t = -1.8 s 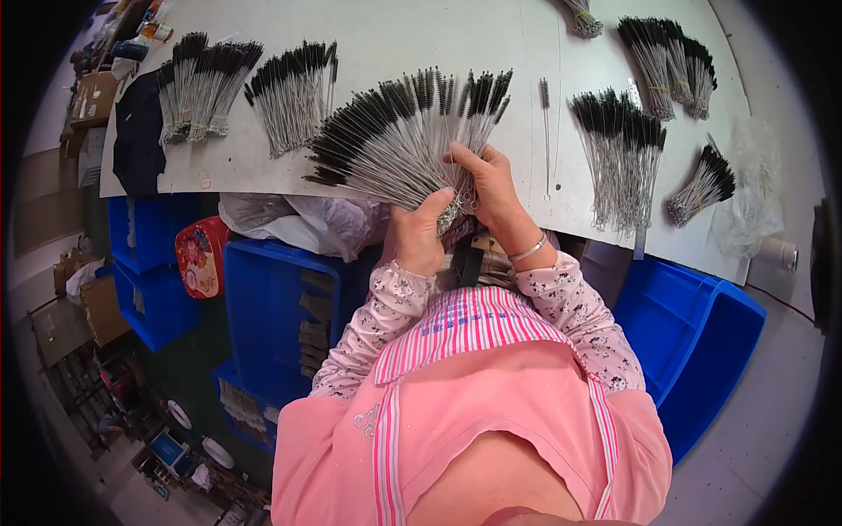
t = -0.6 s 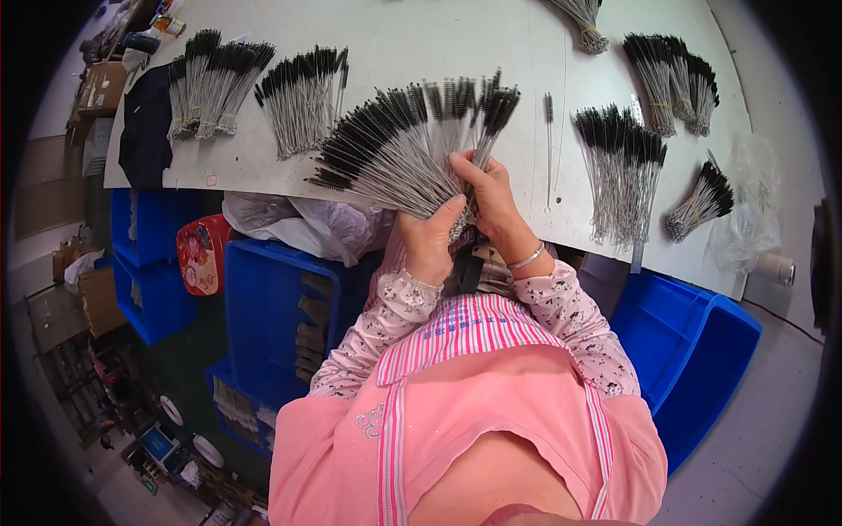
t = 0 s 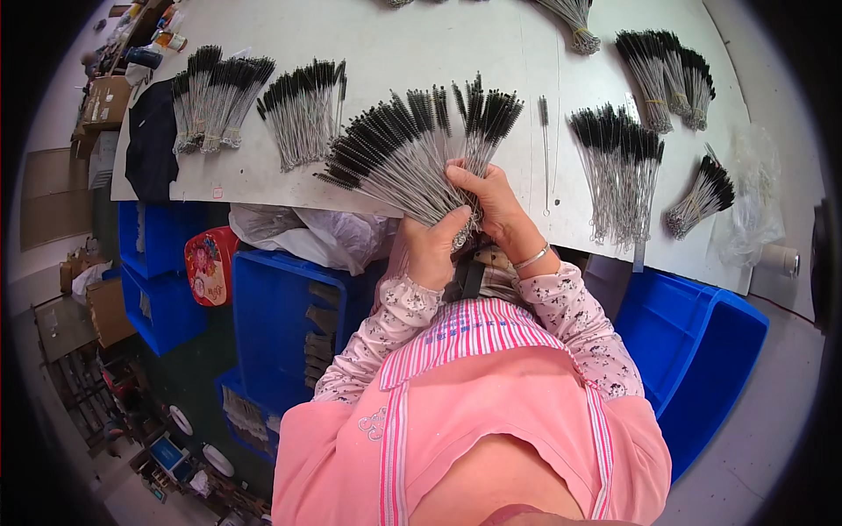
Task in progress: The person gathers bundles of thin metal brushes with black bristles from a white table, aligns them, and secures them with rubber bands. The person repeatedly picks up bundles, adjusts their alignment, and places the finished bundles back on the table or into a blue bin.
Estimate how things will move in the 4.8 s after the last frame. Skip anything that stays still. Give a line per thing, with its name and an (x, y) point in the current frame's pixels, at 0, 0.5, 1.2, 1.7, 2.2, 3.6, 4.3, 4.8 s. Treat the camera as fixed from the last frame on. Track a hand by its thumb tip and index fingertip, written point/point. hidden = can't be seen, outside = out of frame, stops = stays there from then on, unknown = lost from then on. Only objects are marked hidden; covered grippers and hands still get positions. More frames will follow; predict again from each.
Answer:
fanned bundle of black-bristled wire brushes: (412, 154) (414, 156) (417, 153) (412, 144) (409, 153) (408, 157) (401, 161) (390, 129)
left hand: (464, 211)/(448, 182) (462, 210)/(442, 179) (462, 204)/(444, 174) (461, 189)/(434, 162) (455, 193)/(434, 169) (443, 192)/(427, 168) (450, 195)/(430, 170) (460, 164)/(426, 139)
right hand: (453, 166)/(447, 164) (457, 162)/(451, 160) (449, 178)/(448, 170) (455, 151)/(449, 152) (453, 153)/(447, 152) (452, 159)/(452, 152) (458, 157)/(454, 152) (445, 111)/(463, 129)

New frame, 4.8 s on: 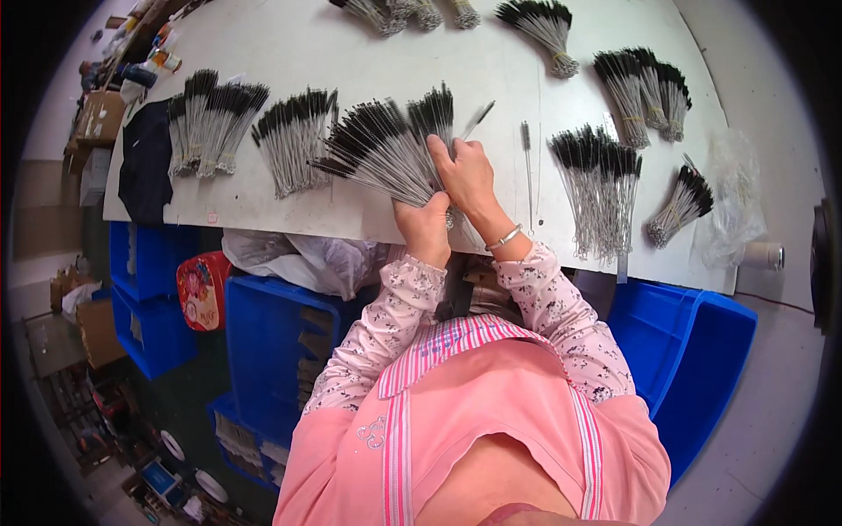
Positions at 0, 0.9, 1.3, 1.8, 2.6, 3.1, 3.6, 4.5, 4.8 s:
fanned bundle of black-bristled wire brushes: (382, 158) (385, 160) (373, 172) stops
single black-bristled wire brush: (529, 166) (529, 166) (529, 166) (529, 166) (529, 166) (529, 166) (516, 167) (517, 156) (485, 130)
single black-bristled wire brush: (468, 131) (500, 88) (532, 162) (532, 160) (526, 164) stops
left hand: (448, 190)/(416, 166) (441, 195)/(417, 172) (428, 202)/(403, 176) (422, 204)/(401, 181) stops
right hand: (433, 139)/(450, 156) (472, 117)/(477, 102) (512, 175)/(519, 160) (511, 177)/(522, 174) unknown

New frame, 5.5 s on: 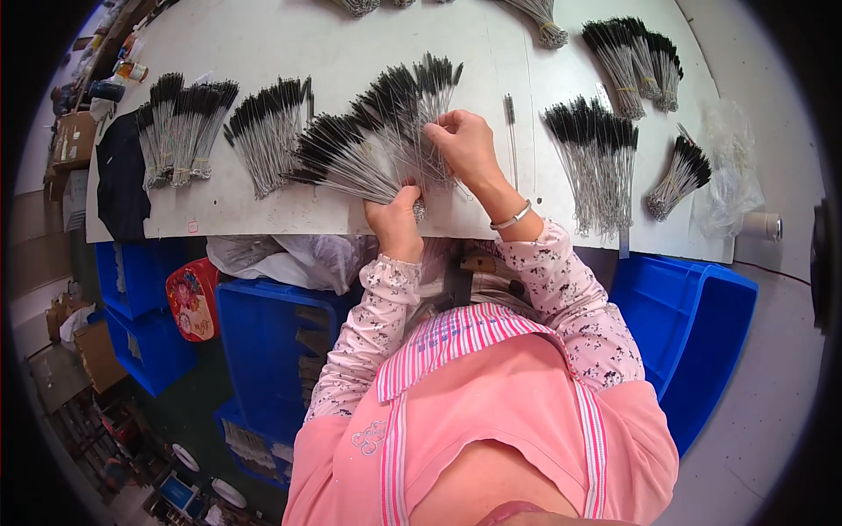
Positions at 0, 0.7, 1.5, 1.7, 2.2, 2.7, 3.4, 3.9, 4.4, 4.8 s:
few black-bristled wire brushes: hidden (434, 99) (476, 170) (491, 231) (501, 198) (492, 222) (492, 187) (493, 173) (495, 168) (495, 162)
right hand: (430, 127)/(435, 128) (415, 119)/(418, 120) (473, 172)/(481, 189) (486, 249)/(488, 263) (497, 222)/(494, 231) (489, 244)/(480, 248) (497, 186)/(484, 193) (502, 189)/(488, 197) (501, 181)/(491, 189) (494, 178)/(487, 185)

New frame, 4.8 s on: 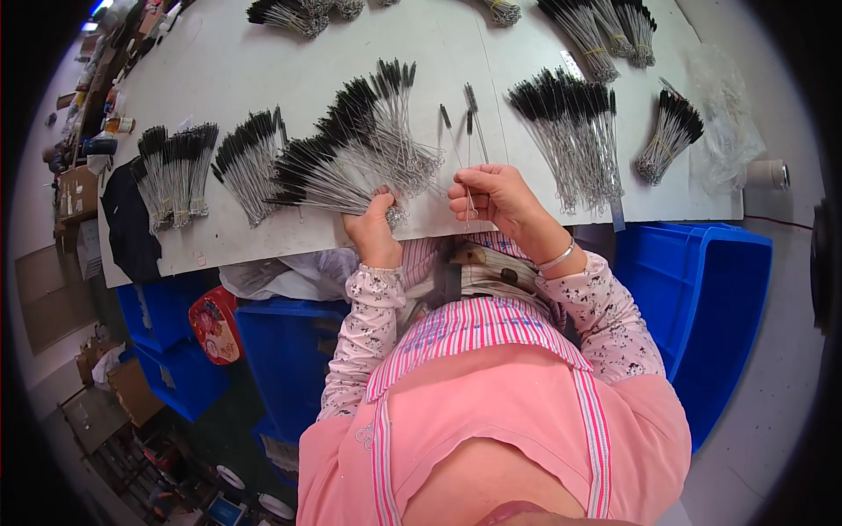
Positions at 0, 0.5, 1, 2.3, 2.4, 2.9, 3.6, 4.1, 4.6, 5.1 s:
few black-bristled wire brushes: (463, 155) (446, 126) (423, 94) (446, 115) (447, 115) (447, 115) (441, 117) stops
right hand: (463, 172)/(459, 180) (442, 143)/(442, 152) (405, 117)/(418, 123) (446, 126)/(441, 133) (450, 125)/(441, 134) (458, 128)/(453, 135) (454, 122)/(463, 127) (448, 149)/(463, 152) (459, 137)/(468, 142) (450, 140)/(469, 147)

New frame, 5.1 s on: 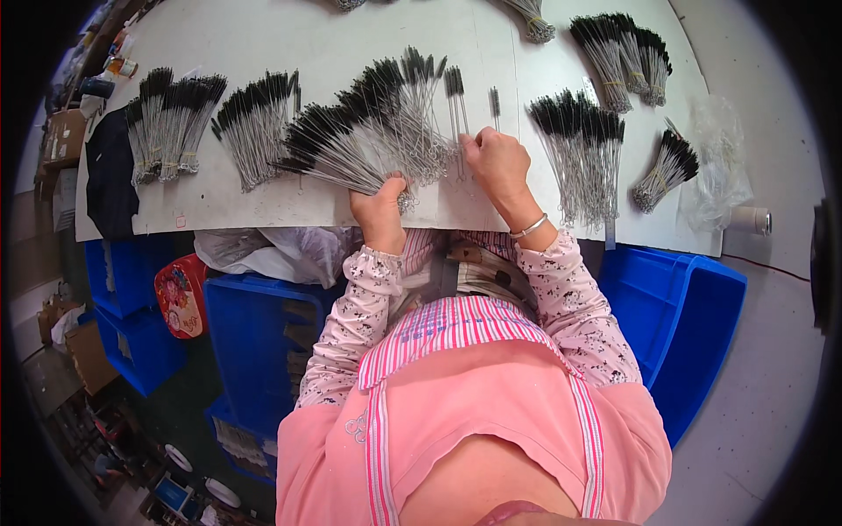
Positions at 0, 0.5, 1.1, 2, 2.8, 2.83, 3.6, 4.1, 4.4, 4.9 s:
fanned bundle of black-bristled wire brushes: (342, 154) (344, 154) (342, 137) (321, 154) (325, 157) (324, 157) (311, 170) (309, 176) (306, 178) (340, 160)
loose bunch of black-bristled wire brushes: (403, 110) (403, 110) (406, 95) (413, 89) (415, 86) stops
left hand: (400, 179)/(381, 162) (399, 180)/(379, 161) (395, 163)/(388, 150) (376, 179)/(364, 174) (387, 182)/(372, 173) (386, 182)/(371, 173) (378, 183)/(364, 177) (376, 183)/(360, 181) (375, 183)/(361, 181) (400, 200)/(401, 197)
right hand: (466, 138)/(482, 148) (454, 120)/(463, 127) (412, 125)/(438, 98) (408, 113)/(414, 103) (396, 114)/(405, 109) (396, 115)/(405, 110) (414, 89)/(418, 90) (398, 140)/(402, 140) (409, 121)/(410, 124) (367, 160)/(379, 171)

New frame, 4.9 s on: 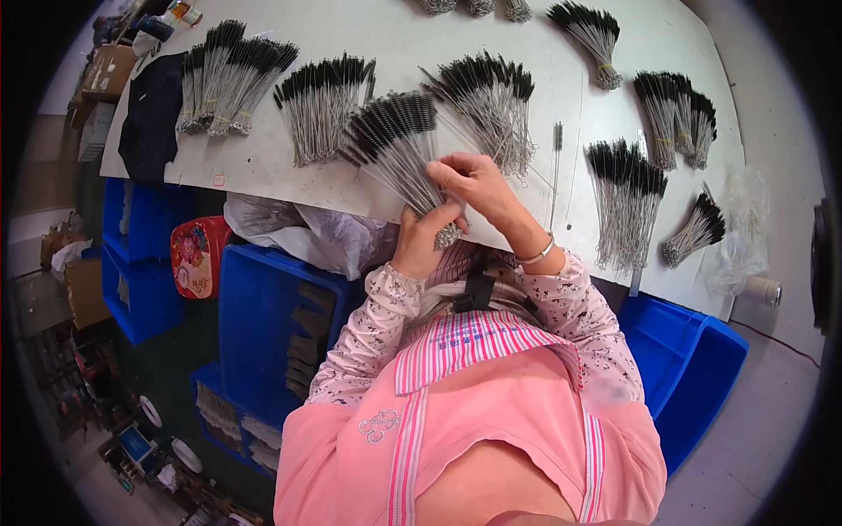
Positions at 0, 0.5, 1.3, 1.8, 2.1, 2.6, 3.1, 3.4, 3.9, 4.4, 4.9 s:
fanned bundle of black-bristled wire brushes: (405, 158) (437, 151) (410, 163) (387, 165) (394, 165) (411, 162) (414, 162) (417, 161) (412, 163) (420, 159) (412, 161)
left hand: (456, 210)/(457, 207) (470, 218)/(468, 201) (449, 207)/(448, 198) (432, 210)/(421, 199) (436, 214)/(430, 204) (447, 210)/(441, 199) (445, 211)/(438, 197) (447, 213)/(446, 201) (440, 211)/(436, 196) (448, 211)/(451, 194) (446, 213)/(432, 185)
right hand: (433, 164)/(439, 177) (448, 167)/(448, 169) (466, 159)/(452, 158) (484, 151)/(494, 122) (494, 127)/(494, 108) (461, 163)/(459, 173) (458, 163)/(451, 161) (458, 170)/(454, 168) stops

